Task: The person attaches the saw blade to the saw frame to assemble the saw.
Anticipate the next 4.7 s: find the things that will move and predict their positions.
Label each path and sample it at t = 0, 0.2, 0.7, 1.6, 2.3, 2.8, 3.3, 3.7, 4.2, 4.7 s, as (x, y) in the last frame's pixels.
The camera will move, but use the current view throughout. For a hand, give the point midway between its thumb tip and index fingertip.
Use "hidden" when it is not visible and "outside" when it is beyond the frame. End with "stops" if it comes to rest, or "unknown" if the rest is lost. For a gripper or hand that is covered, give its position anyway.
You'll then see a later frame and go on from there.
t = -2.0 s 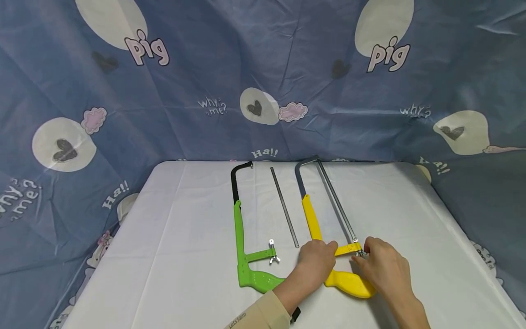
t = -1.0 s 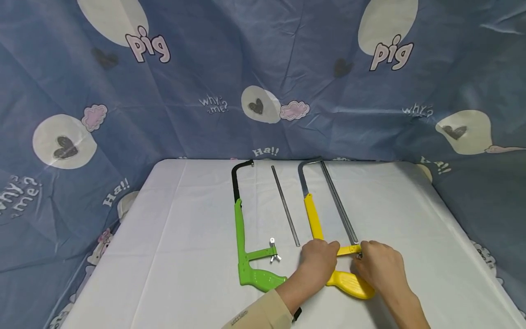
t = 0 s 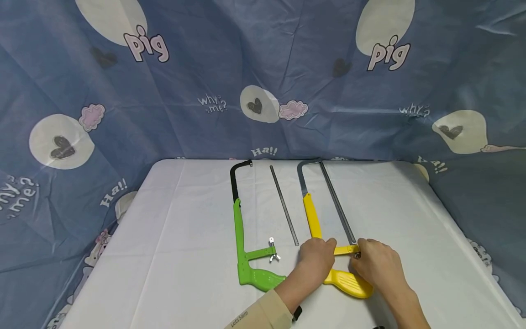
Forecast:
left hand: (323, 254) (322, 254) (325, 254) (318, 252) (300, 239) (287, 235) (276, 233) (268, 231) (253, 229) (244, 231)
right hand: (352, 258) (351, 259) (352, 261) (345, 244) (330, 238) (313, 236) (298, 235) (291, 236) (284, 240) (285, 235)

